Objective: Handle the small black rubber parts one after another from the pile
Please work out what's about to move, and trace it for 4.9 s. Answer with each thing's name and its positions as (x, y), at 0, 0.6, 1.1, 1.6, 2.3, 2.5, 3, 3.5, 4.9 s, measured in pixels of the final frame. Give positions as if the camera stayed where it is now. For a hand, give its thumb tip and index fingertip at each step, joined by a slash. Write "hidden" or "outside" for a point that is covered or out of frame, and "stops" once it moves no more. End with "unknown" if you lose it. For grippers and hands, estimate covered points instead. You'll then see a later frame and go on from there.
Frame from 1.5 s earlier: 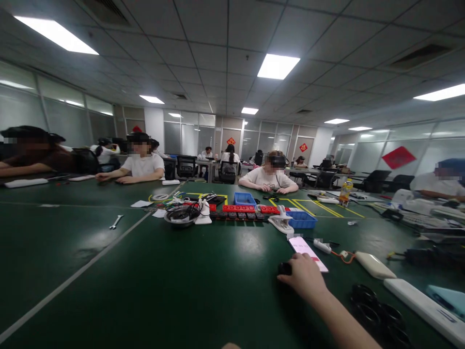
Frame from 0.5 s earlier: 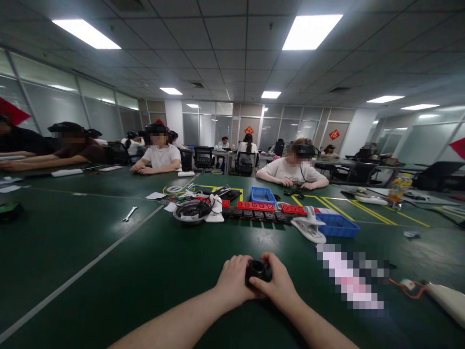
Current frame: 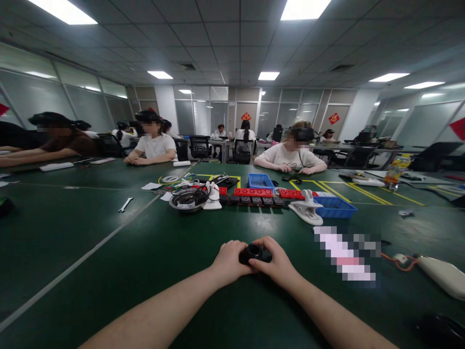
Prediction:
small black rubber ring part: (254, 254) (252, 265) (252, 253) (253, 254) stops
left hand: (258, 270)/(250, 255) (249, 285)/(253, 262) (256, 275)/(247, 247) (255, 270)/(246, 255) (251, 273)/(251, 256) (253, 270)/(252, 240) (261, 272)/(251, 248) (257, 274)/(252, 257) (259, 275)/(249, 252)
right hand: (252, 261)/(253, 248) (258, 276)/(247, 255) (252, 261)/(258, 237) (252, 259)/(255, 248) (258, 266)/(252, 248) (257, 260)/(257, 237) (252, 260)/(258, 243) (253, 262)/(253, 248) (251, 266)/(258, 249)

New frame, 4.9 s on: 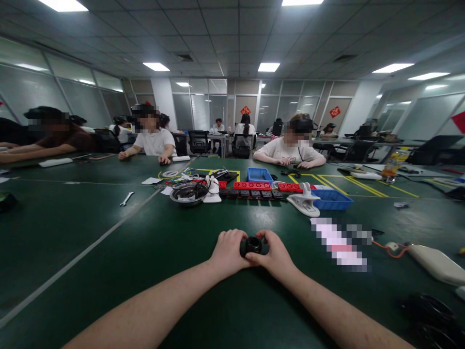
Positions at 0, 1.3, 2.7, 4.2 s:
left hand: (258, 262)/(248, 242) (252, 267)/(250, 254) (254, 257)/(247, 244) (249, 260)/(243, 234)
right hand: (250, 255)/(257, 239) (256, 259)/(249, 242) (248, 251)/(253, 239) (246, 249)/(247, 224)

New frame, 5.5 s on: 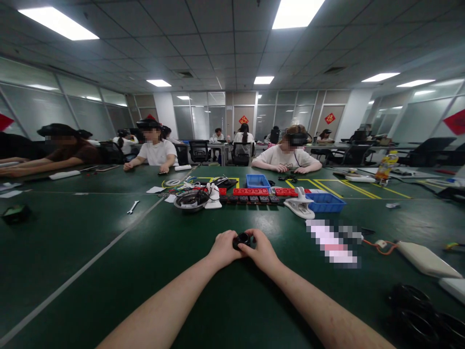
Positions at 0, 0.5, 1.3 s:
left hand: (247, 252)/(238, 245) (246, 261)/(244, 247) (249, 262)/(246, 234)
right hand: (242, 245)/(244, 235) (247, 251)/(241, 239) (248, 241)/(249, 227)

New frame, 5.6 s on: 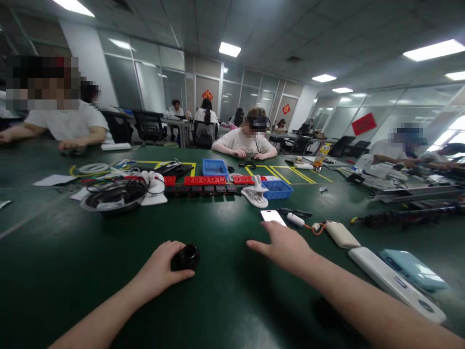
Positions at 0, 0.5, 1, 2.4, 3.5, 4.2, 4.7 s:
left hand: (193, 271)/(189, 253) (191, 276)/(186, 254) (191, 271)/(184, 255) (197, 271)/(189, 259) (187, 279)/(190, 260) (188, 282)/(192, 258) (191, 277)/(194, 257)
right hand: (248, 242)/(260, 227) (195, 247)/(201, 231) (182, 267)/(191, 247) (189, 270)/(199, 234) (193, 273)/(186, 252) (305, 222)/(307, 224) (307, 221)/(309, 226)

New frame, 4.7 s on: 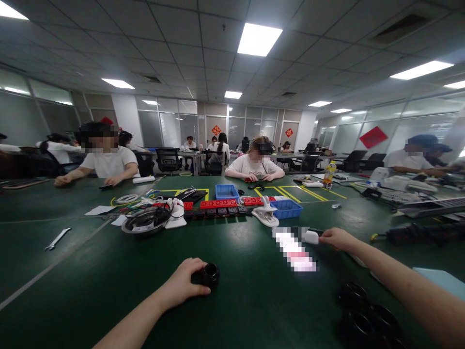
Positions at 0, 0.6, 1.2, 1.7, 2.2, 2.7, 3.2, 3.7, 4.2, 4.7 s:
small black rubber ring part: (208, 275) (209, 275) (209, 275) (209, 275) (210, 274) (208, 275) (204, 264) (206, 271) stops
left hand: (210, 290)/(212, 272) (211, 288)/(213, 270) (212, 289)/(214, 271) (211, 288)/(214, 270) (212, 288)/(214, 269) (211, 288)/(210, 270) (202, 278)/(199, 267) (205, 291)/(206, 271) stops
right hand: (319, 238)/(322, 244) (320, 247)/(319, 249) (323, 248)/(325, 250) (324, 245)/(327, 247) (321, 236)/(322, 238) (246, 239)/(241, 232) (197, 272)/(207, 260) (206, 285)/(202, 265) (207, 285)/(206, 254) (203, 278)/(210, 252)

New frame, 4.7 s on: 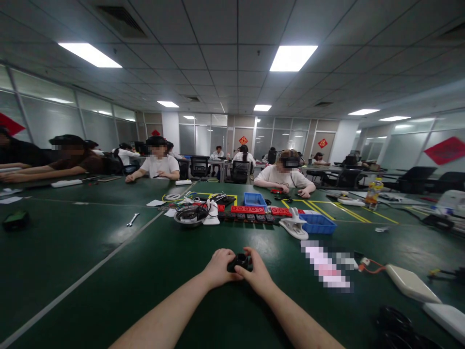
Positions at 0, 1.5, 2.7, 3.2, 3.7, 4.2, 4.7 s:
small black rubber ring part: (241, 263) (243, 272) (244, 265) (244, 265) (243, 265) (244, 272) (243, 267)
left hand: (242, 280)/(238, 264) (239, 291)/(242, 274) (247, 283)/(243, 263) (245, 281)/(241, 265) (245, 282)/(242, 266) (243, 290)/(245, 272) (248, 283)/(242, 261)
right hand: (238, 269)/(243, 249) (249, 281)/(239, 265) (239, 268)/(248, 254) (240, 269)/(248, 258) (241, 273)/(243, 258) (249, 284)/(239, 265) (243, 274)/(247, 248)

